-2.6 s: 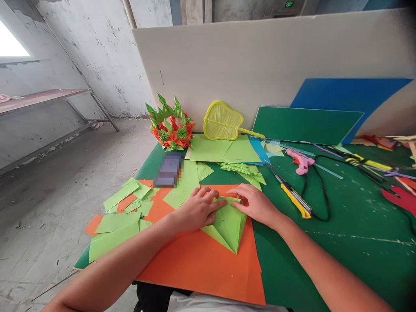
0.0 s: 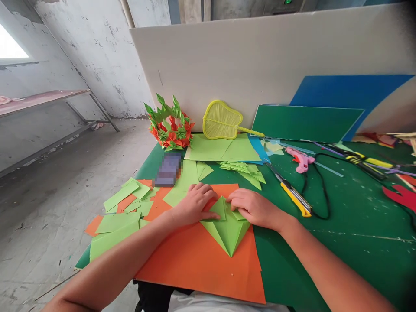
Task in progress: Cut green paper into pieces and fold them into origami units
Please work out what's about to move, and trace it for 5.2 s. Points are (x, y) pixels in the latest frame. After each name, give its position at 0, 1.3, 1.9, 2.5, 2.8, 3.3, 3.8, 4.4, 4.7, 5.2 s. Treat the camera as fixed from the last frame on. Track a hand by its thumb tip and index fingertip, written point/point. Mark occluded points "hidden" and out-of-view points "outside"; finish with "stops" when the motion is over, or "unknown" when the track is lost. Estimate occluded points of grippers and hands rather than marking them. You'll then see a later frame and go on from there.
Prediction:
left hand: (221, 219)/(217, 201) (211, 198)/(211, 197) (208, 199)/(211, 202) (209, 197)/(212, 199) (207, 198)/(213, 203) (204, 199)/(212, 204) (206, 199)/(213, 206) (209, 201)/(214, 207) (205, 201)/(211, 210) (207, 204)/(209, 207)
right hand: (237, 205)/(232, 215) (234, 205)/(219, 205) stops

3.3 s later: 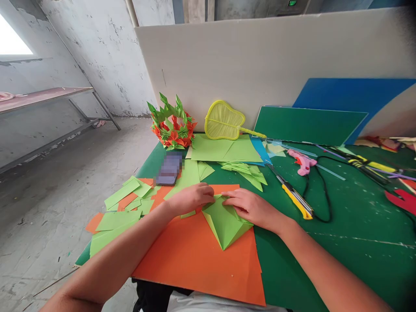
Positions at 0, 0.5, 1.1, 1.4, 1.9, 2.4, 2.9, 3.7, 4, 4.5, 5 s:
left hand: (206, 199)/(214, 204) (208, 198)/(215, 206) (211, 201)/(216, 207) (207, 200)/(212, 210) (209, 204)/(211, 207) (210, 205)/(204, 210) (215, 201)/(209, 198) (221, 213)/(222, 210) (215, 228)/(218, 215) (220, 211)/(218, 197) (218, 209)/(217, 199)
right hand: (236, 206)/(223, 207) (235, 206)/(223, 206) (236, 206)/(223, 207) (235, 206)/(223, 207) (236, 206)/(222, 205) (235, 205)/(223, 196) (236, 206)/(221, 193) (236, 205)/(221, 191) (235, 205)/(221, 193) stops

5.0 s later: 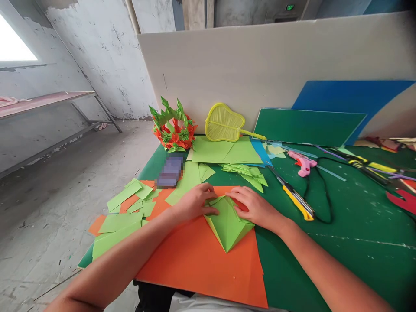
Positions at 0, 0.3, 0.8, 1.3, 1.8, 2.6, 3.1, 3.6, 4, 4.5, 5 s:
left hand: (219, 211)/(219, 200) (214, 200)/(216, 203) (214, 201)/(215, 208) (215, 202)/(214, 210) (215, 202)/(214, 210) (213, 203)/(218, 209) (211, 206)/(210, 212) (216, 206)/(210, 207) (216, 204)/(216, 204) (216, 206)/(215, 203) (215, 204)/(212, 200)

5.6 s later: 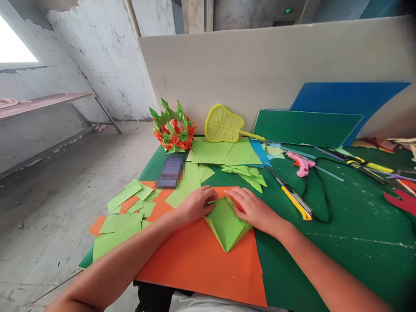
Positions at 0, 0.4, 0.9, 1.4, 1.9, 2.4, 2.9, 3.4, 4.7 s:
folded green origami paper: (227, 223) (226, 222) (227, 222) (225, 220) (223, 206) (225, 196) (221, 207) (219, 209) (223, 209)
left hand: (213, 203)/(216, 203) (219, 208)/(220, 207) (219, 219)/(222, 211) (224, 219)/(217, 208) (218, 197)/(210, 198) (214, 198)/(209, 198) (198, 204)/(207, 207) (203, 215)/(214, 211) (222, 231)/(224, 199)
right hand: (236, 206)/(223, 193) (236, 206)/(224, 195) (236, 206)/(225, 196) (234, 200)/(228, 190) (232, 201)/(226, 192) (238, 197)/(232, 194) (241, 203)/(228, 203) (237, 204)/(226, 210) (316, 180)/(315, 162)

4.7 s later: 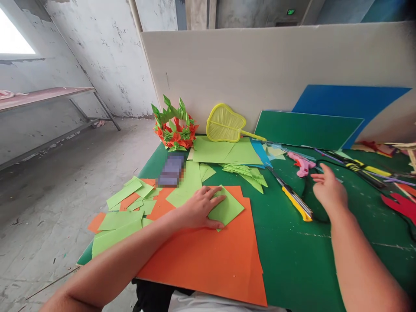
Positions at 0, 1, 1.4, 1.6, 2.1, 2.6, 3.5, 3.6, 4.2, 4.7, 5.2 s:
folded green origami paper: (225, 208) (220, 208) (220, 198) (220, 197) (220, 197) (221, 198) (222, 200) (223, 200) (224, 201) (222, 201) (218, 201)
left hand: (224, 231)/(226, 198) (216, 234)/(223, 207) (212, 205)/(212, 208) (208, 197)/(208, 197) (210, 196)/(210, 198) (210, 200)/(214, 200) (216, 212)/(219, 203) (217, 212)/(219, 203) (219, 213)/(223, 203) (214, 203)/(224, 206) (210, 203)/(222, 201)
right hand: (316, 181)/(316, 163) (228, 222)/(225, 212) (235, 206)/(230, 209) (235, 200)/(231, 201) (234, 199)/(231, 199) (236, 198)/(228, 197) (239, 199)/(225, 191) (238, 199)/(225, 191) (235, 201)/(224, 191) (234, 205)/(219, 203) (225, 212)/(214, 208)

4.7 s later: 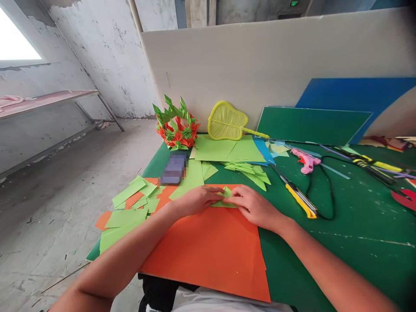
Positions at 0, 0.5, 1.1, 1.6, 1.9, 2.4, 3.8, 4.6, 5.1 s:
left hand: (216, 200)/(227, 203) (213, 200)/(224, 198) (210, 196)/(223, 199) (209, 197)/(225, 197) (214, 198)/(225, 197) (216, 204)/(222, 199) (231, 208)/(228, 199) (218, 198)/(221, 192) (220, 198)/(223, 198)
right hand: (237, 202)/(222, 200) (227, 209)/(217, 205) (217, 216)/(208, 204) (214, 217)/(205, 205) (221, 215)/(211, 204) (229, 209)/(229, 213) (240, 207)/(241, 201) (237, 203)/(231, 194) (238, 198)/(235, 200)

